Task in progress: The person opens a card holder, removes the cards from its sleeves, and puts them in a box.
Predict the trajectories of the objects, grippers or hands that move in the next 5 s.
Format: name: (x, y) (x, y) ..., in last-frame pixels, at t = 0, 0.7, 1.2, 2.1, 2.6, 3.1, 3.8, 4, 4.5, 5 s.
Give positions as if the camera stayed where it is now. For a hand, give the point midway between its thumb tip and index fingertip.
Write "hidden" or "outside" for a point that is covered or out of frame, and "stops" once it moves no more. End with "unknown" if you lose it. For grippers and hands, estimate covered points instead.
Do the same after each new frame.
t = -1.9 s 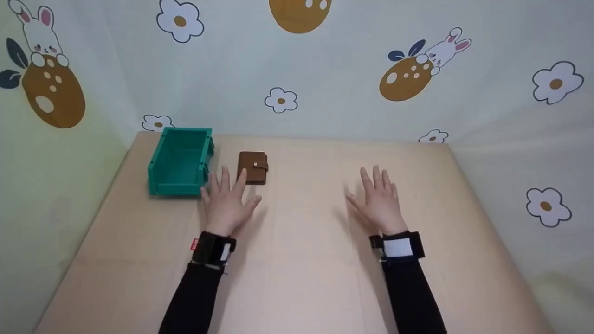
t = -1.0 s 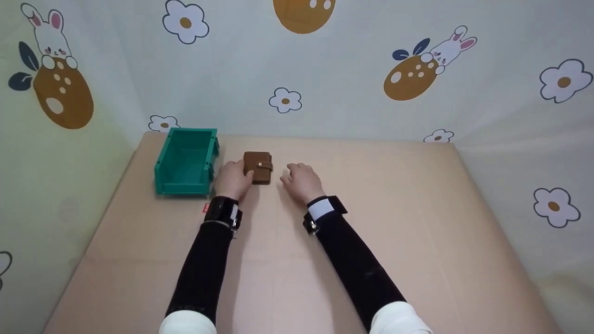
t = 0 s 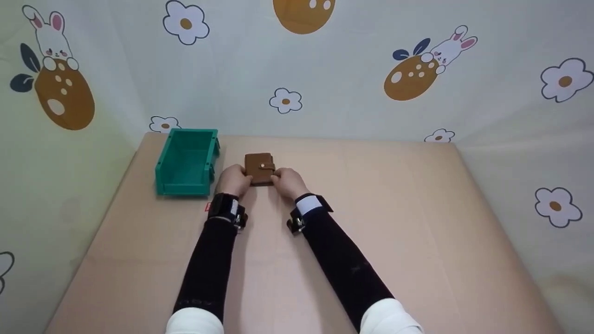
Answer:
brown leather card holder: (260, 169) (268, 173) (285, 169) (314, 192) (315, 206) stops
left hand: (245, 178) (253, 180) (269, 177) (297, 204) (297, 215) (297, 217) stops
right hand: (269, 179) (279, 183) (297, 179) (324, 206) (325, 218) (323, 221) (323, 220) (323, 220) (323, 220) (325, 206)

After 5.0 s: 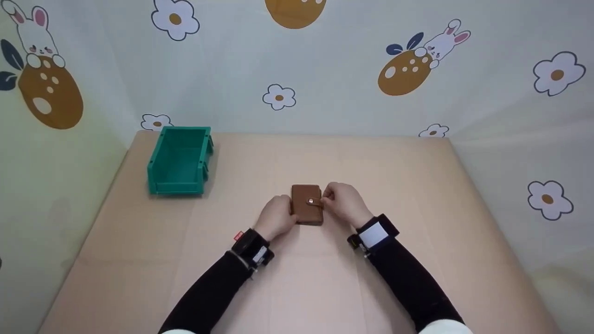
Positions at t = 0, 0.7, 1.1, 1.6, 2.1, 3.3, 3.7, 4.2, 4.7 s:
right hand: (320, 202) (310, 206) (309, 206) (311, 205) (311, 204) (326, 197) (330, 196) (335, 203) (334, 205)

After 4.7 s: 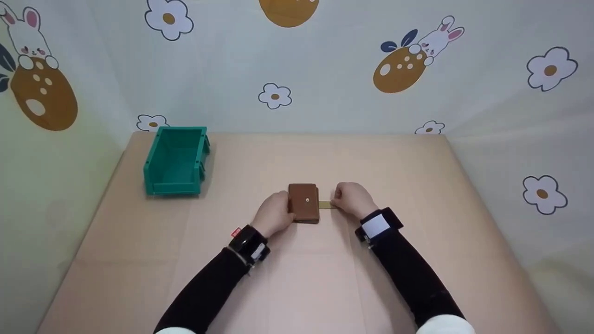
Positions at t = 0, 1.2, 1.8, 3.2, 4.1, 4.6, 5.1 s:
brown leather card holder: (303, 202) (300, 201) (299, 201) (299, 204) (292, 204) stops
left hand: (289, 212) (312, 203) (312, 203) (282, 197) (254, 205) (254, 208) (252, 211)

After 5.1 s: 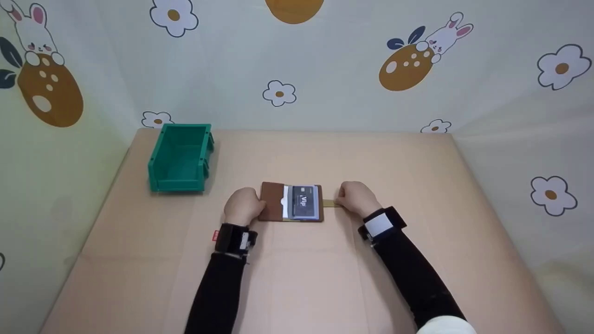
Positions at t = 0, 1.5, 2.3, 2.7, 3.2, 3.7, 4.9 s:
left hand: (256, 209) (256, 210) (256, 209) (256, 209) (266, 202) (281, 206) (286, 207)
right hand: (336, 202) (318, 197) (312, 203) stops

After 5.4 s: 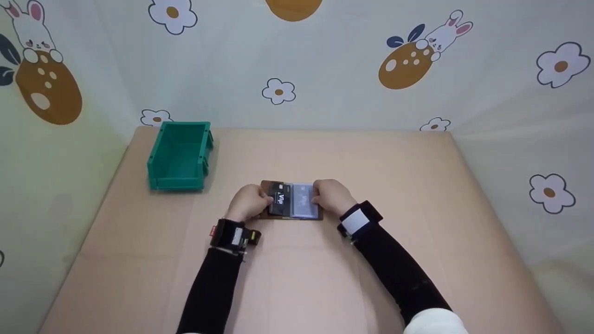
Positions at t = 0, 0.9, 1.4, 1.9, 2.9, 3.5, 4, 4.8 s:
black VIP card: (279, 198) (274, 195) (271, 185) (243, 158) (177, 151) (184, 158) (186, 166) (186, 166)
left hand: (265, 205) (260, 201) (256, 193) (228, 167) (159, 158) (166, 161) (163, 163) (203, 159)

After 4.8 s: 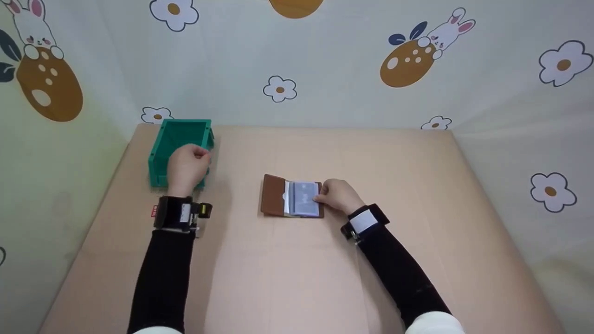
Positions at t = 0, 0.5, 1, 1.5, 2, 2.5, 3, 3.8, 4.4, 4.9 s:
left hand: (204, 157) (243, 174) (261, 192) (263, 202) (260, 208) (262, 208) (261, 208) (262, 206) (264, 206) (292, 208)
right hand: (315, 202) (315, 201) (315, 202) (315, 201) (315, 202) (315, 196) (312, 198) (304, 198) stops

